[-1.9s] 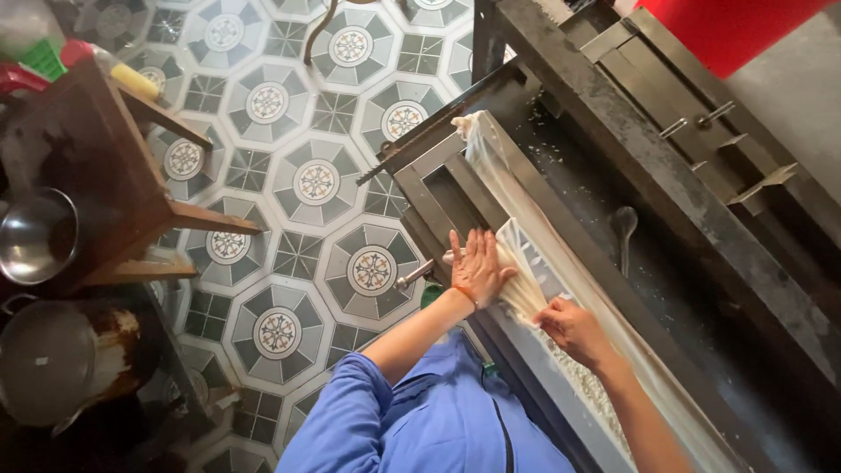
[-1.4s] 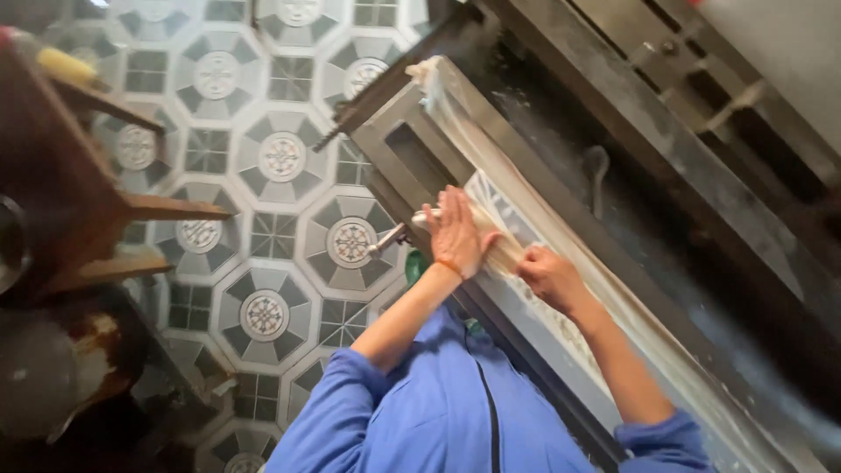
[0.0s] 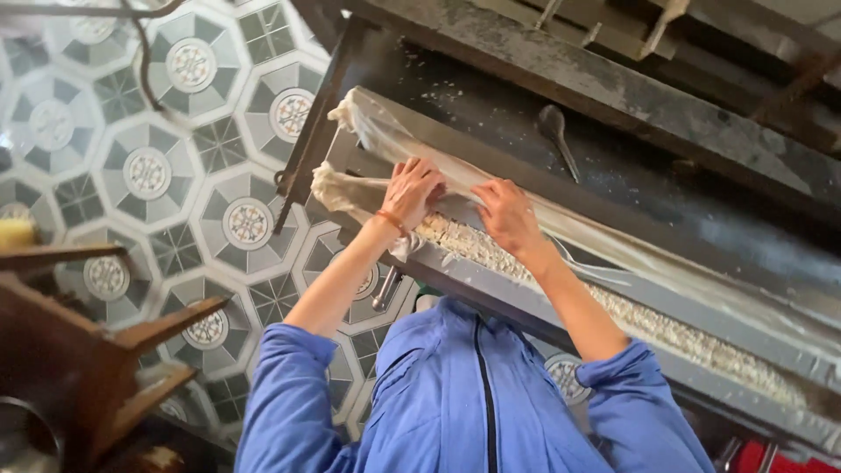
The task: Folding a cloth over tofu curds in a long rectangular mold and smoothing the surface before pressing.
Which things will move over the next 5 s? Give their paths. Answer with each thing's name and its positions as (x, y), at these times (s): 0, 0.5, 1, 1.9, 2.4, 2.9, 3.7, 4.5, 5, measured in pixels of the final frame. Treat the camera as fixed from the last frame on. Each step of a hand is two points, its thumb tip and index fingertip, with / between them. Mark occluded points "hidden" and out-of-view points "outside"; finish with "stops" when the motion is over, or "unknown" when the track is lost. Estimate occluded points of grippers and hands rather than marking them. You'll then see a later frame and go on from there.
white cheesecloth liner: (578, 292) (565, 289) (567, 288) (557, 280) (507, 245) (534, 278) (601, 312) (680, 345) (692, 337)
left hand: (442, 189)/(437, 187) (422, 240)/(433, 227) (402, 245)/(398, 245) (407, 179)/(405, 176) (390, 198)/(397, 200) (363, 208)/(375, 200) (399, 234)/(394, 207) outside outside
right hand: (473, 208)/(470, 190) (474, 256)/(465, 247) (489, 249)/(484, 234) (404, 271)/(406, 230) (506, 271)/(519, 245) (667, 338)/(664, 348) outside outside outside

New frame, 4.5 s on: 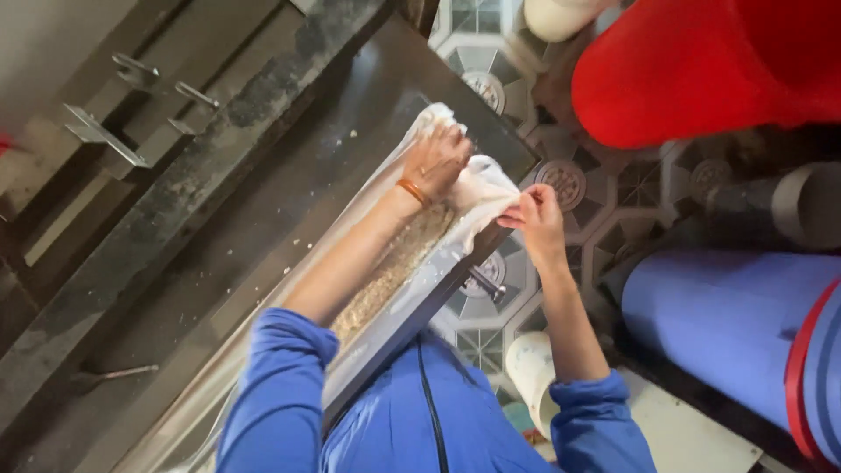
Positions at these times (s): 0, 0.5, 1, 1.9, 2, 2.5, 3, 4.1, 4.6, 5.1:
white cheesecloth liner: (388, 282) (324, 349) (307, 391) (303, 380) (321, 350) (298, 383) (297, 396) (302, 381) (287, 394) (309, 356)
left hand: (463, 153)/(461, 152) (379, 261)/(374, 257) (393, 322)/(404, 285) (317, 302)/(317, 250) (274, 312)/(276, 276) (325, 301)/(320, 297) (350, 337)/(352, 331) (335, 382)/(330, 385) (308, 354)/(303, 359) (308, 328)/(304, 329)
right hand: (524, 197)/(526, 193) (461, 294)/(455, 282) (341, 367)/(338, 364) (424, 285)/(419, 268) (503, 215)/(504, 191) (354, 257)/(359, 251) (383, 295)/(383, 295) (447, 253)/(450, 253) (356, 379)/(333, 367) (361, 329)/(348, 324)

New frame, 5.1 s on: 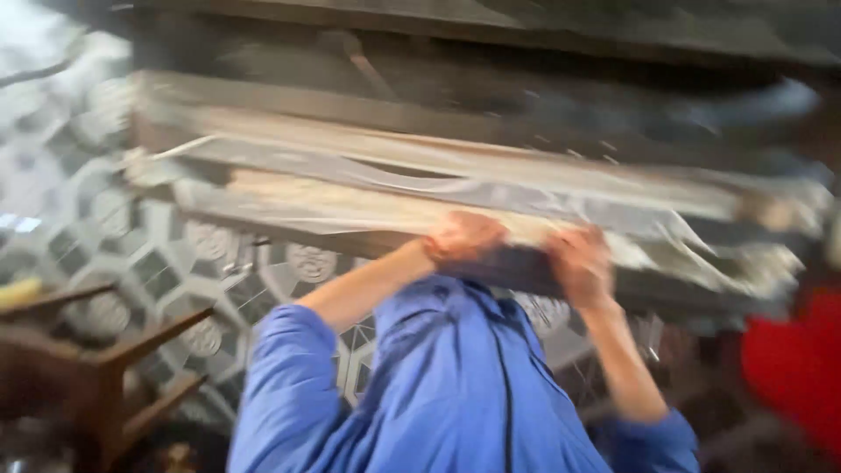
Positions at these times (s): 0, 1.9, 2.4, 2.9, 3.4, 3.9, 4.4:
white cheesecloth liner: (447, 210) (407, 204) (365, 200) (274, 182) (321, 196) (359, 204) (341, 195)
left hand: (498, 196)/(493, 194) (204, 190)/(188, 193) (173, 196)/(148, 183) (157, 168)/(158, 169) (221, 206)/(210, 188) (261, 216)/(252, 198) (179, 191)/(172, 179)

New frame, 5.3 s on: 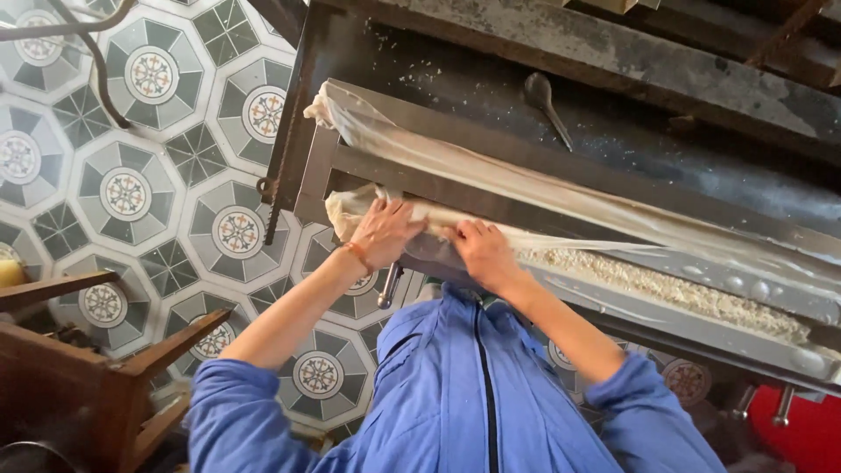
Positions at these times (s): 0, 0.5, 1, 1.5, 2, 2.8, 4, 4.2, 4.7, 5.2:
white cheesecloth liner: (572, 265) (582, 271) (571, 259) (576, 257) (595, 264) (642, 277) (569, 271) (582, 272) (458, 234) (453, 232)
left hand: (407, 230)/(417, 229) (389, 207)/(397, 204) (388, 233)/(389, 233) (388, 175)/(390, 174) (374, 205)/(380, 200) (323, 191)/(332, 185) (285, 242)/(279, 229) (332, 200)/(323, 195) (353, 205)/(344, 193) (355, 205)/(343, 193)
right hand: (454, 240)/(453, 235) (472, 225)/(460, 219) (453, 274)/(457, 252) (457, 238)/(451, 223) (500, 251)/(505, 236) outside (563, 215)/(553, 204) (434, 202)/(417, 191) (387, 190)/(388, 186) (380, 171)/(370, 154)

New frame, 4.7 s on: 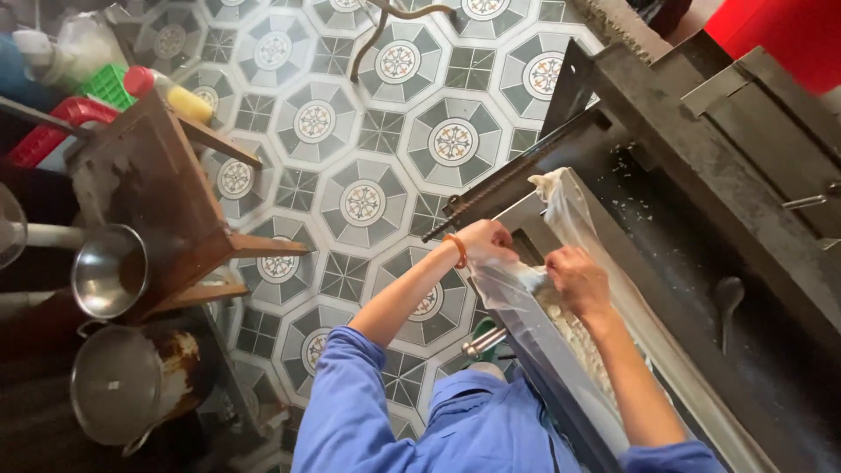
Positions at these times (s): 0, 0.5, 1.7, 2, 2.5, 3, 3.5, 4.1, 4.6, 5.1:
white cheesecloth liner: (578, 348) (582, 345) (585, 344) (584, 345) (615, 403) (666, 458) outside outside outside (647, 468)
left hand: (516, 260)/(510, 245) (521, 262)/(516, 246) (548, 231)/(564, 220) (562, 248)/(560, 247) (569, 306)/(604, 303) (560, 293)/(559, 297) (539, 290)/(545, 295) (532, 333)/(554, 337) (570, 429)/(607, 415) outside/(655, 467)
right hand: (547, 269)/(550, 267) (564, 254)/(566, 237) (567, 243)/(577, 232) (586, 301)/(597, 292) (600, 333)/(610, 326) outside outside outside (603, 448)/(635, 427) outside

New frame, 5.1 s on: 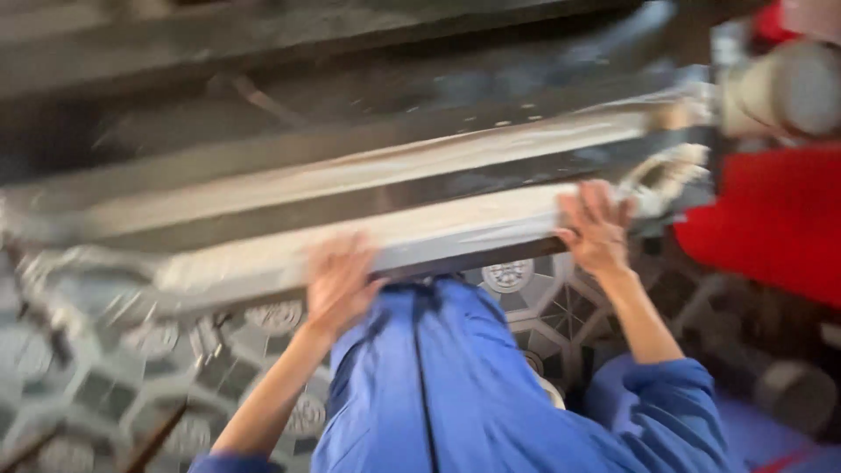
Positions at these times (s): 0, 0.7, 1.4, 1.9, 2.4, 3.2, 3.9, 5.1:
white cheesecloth liner: (394, 236) (352, 240) (311, 256) (365, 244) (432, 229) (530, 206) (503, 214) (540, 206)
left hand: (373, 285)/(363, 249) (156, 259)/(147, 262) (101, 321)/(104, 318) (200, 296)/(190, 268) (270, 278)/(252, 240) (649, 153)/(672, 146) (583, 188)/(603, 182) (650, 149)/(688, 119)
right hand: (556, 231)/(565, 197) (344, 245)/(329, 222) (267, 281)/(252, 278) (356, 270)/(349, 240) (647, 198)/(651, 177) (677, 178)/(696, 172) (614, 221)/(625, 189) (713, 205)/(759, 186)

